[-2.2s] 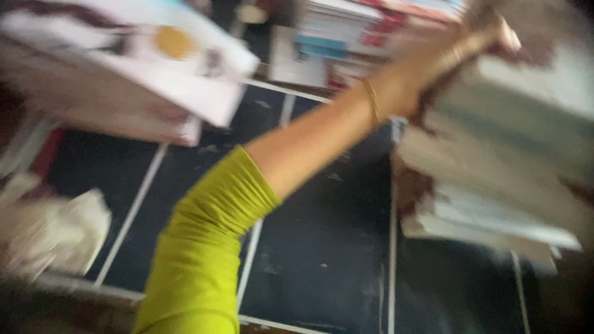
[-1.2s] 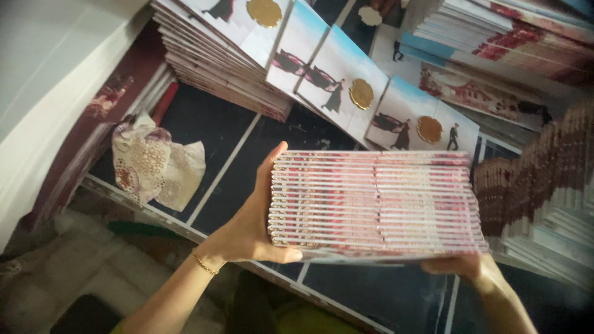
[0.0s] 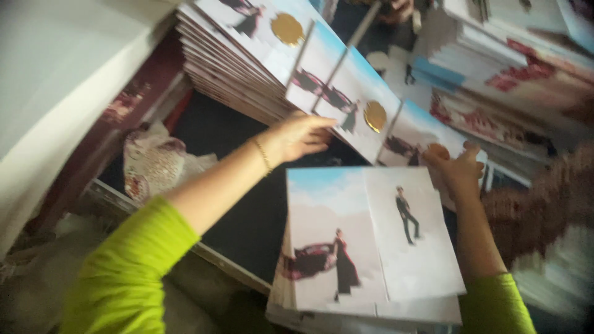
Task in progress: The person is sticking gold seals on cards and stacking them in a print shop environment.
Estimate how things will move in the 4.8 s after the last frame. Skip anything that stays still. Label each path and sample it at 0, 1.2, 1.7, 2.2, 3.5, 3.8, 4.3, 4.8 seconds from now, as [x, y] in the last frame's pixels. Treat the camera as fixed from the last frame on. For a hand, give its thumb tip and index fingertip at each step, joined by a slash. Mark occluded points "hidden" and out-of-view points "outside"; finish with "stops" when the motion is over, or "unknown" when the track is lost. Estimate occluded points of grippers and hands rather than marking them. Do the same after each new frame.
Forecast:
stack of gold-sealed cards: [251, 46] [251, 46] [251, 46] [251, 46] [257, 57] [232, 58] [204, 125] [202, 141]
couple card with gold seal: [314, 70] [241, 37] hidden hidden hidden hidden hidden hidden
couple card with gold seal: [362, 107] [314, 63] [316, 115] [327, 68] hidden hidden hidden hidden
couple card with gold seal: [434, 148] [394, 83] [256, 37] [230, 13] [243, 49] [216, 69] [218, 166] [211, 182]
left hand: [334, 122]/[330, 126] [268, 66]/[281, 75] [256, 79]/[259, 88] [246, 76]/[252, 97] [182, 18]/[199, 20] [137, 58]/outside [162, 226]/[61, 155] [181, 225]/[110, 180]
right hand: [424, 153]/[466, 143] [437, 110]/[428, 117] [313, 75]/[320, 88] [350, 66]/[341, 83] [307, 59]/[303, 57] [302, 87]/[297, 72] [277, 143]/[260, 128] [254, 182]/[226, 168]

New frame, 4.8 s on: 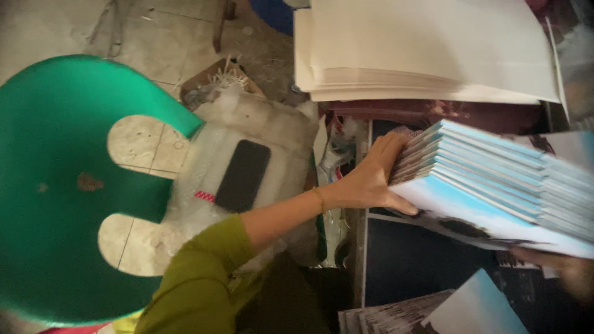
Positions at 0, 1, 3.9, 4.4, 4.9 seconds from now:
stack of unsealed printed cards: [445, 311] [445, 311] outside outside outside
stack of gold-sealed cards: [497, 190] [406, 117] [569, 41] stops
couple card with gold seal: [473, 223] [347, 105] hidden hidden hidden
folded couple-photo card: [473, 311] [473, 311] outside outside outside
left hand: [413, 216]/[417, 144] [275, 122]/[286, 117] [449, 275]/[455, 275] outside outside
right hand: [480, 257]/[463, 218] [372, 247]/[373, 215] unknown

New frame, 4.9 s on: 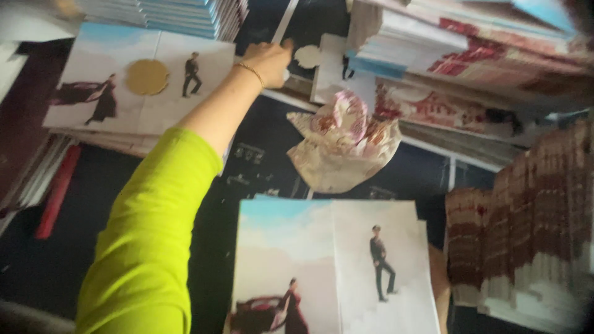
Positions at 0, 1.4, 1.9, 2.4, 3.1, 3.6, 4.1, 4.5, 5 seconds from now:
stack of unsealed printed cards: [334, 274] [318, 314] stops
folded couple-photo card: [334, 271] [334, 271] [334, 271] [334, 271] [334, 267] [256, 269] [93, 257] stops
gold seal: [281, 74] [332, 281] [326, 294] [326, 292] [327, 277] [253, 270] [99, 251] stops
gold seal: [307, 57] hidden hidden hidden hidden [293, 72] [292, 71] [311, 165] [327, 283]
left hand: [275, 73]/[286, 35] outside outside outside [257, 316]/[220, 270] [131, 299]/[126, 275] [19, 266]/outside outside/[244, 285] outside
right hand: [453, 325]/[455, 311] [347, 285]/[346, 272] [339, 291]/[337, 276] [340, 297]/[340, 262] [311, 151]/[305, 123] [308, 85]/[297, 55] [305, 68]/[307, 68] [333, 166]/[329, 162] [345, 281]/[343, 261]

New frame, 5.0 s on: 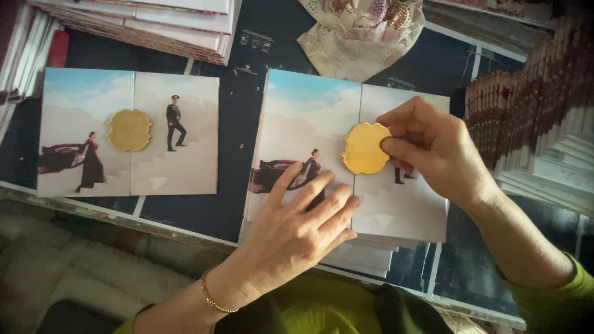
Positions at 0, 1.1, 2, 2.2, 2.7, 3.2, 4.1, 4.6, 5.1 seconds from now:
folded couple-photo card: [355, 156] [355, 156] [339, 154] [286, 150] [130, 148] stops
gold seal: [367, 148] [361, 156] [350, 149] [294, 145] [128, 147] [133, 143] stops
gold seal: hidden hidden outside outside outside outside outside [356, 141] [356, 155]
left hand: [352, 240]/[356, 204] [355, 243]/[359, 209] [267, 171]/[237, 151] [163, 150]/[155, 126] [14, 163]/outside [50, 160]/[39, 138] [325, 238]/[330, 229] [332, 239]/[345, 218] [341, 236]/[351, 216]
right hand: [386, 143]/[383, 125] [381, 144]/[373, 126] [356, 19]/outside outside outside outside outside [379, 136]/[378, 117] [373, 150]/[366, 132]

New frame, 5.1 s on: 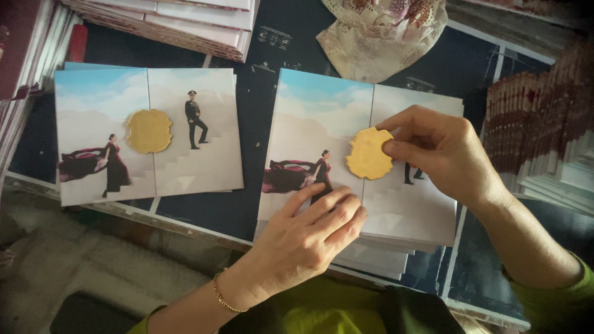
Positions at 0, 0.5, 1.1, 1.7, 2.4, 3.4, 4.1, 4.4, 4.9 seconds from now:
folded couple-photo card: [364, 158] [364, 158] [364, 158] [364, 158] [303, 160] [136, 133] stops
gold seal: [369, 153] [366, 158] [365, 157] [359, 177] [296, 159] [134, 130] stops
gold seal: hidden hidden hidden hidden outside outside [374, 151] [366, 152] [363, 156]
left hand: [350, 234]/[362, 215] [348, 227]/[355, 219] [353, 229]/[354, 218] [349, 254]/[345, 231] [176, 176]/[177, 141] [243, 196]/[247, 176] [352, 229]/[364, 207] [351, 228]/[362, 206] [346, 224]/[358, 211]
right hand: [386, 149]/[379, 130] [383, 156]/[386, 133] [386, 158]/[387, 145] [294, 122]/[288, 49] [372, 46]/outside outside [394, 145]/[394, 127] [387, 148]/[390, 132] [378, 155]/[380, 138]

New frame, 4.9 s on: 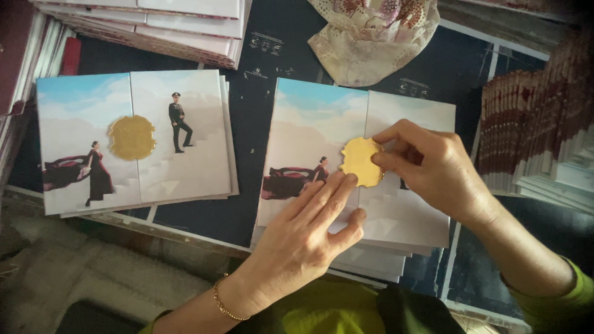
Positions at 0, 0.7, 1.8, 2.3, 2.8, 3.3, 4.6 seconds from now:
folded couple-photo card: [360, 164] [360, 164] [136, 136] [118, 136] stops
gold seal: [362, 161] [361, 161] [148, 131] [121, 133] stops
gold seal: hidden hidden outside outside outside [351, 150] [344, 158]
left hand: [345, 231]/[357, 218] [341, 233]/[354, 220] outside [22, 169]/outside [330, 240]/[339, 211] [340, 233]/[347, 200] [338, 229]/[341, 207]
right hand: [377, 161]/[379, 142] [375, 125]/[346, 104] outside outside outside [373, 139]/[369, 127] [378, 144]/[379, 135]

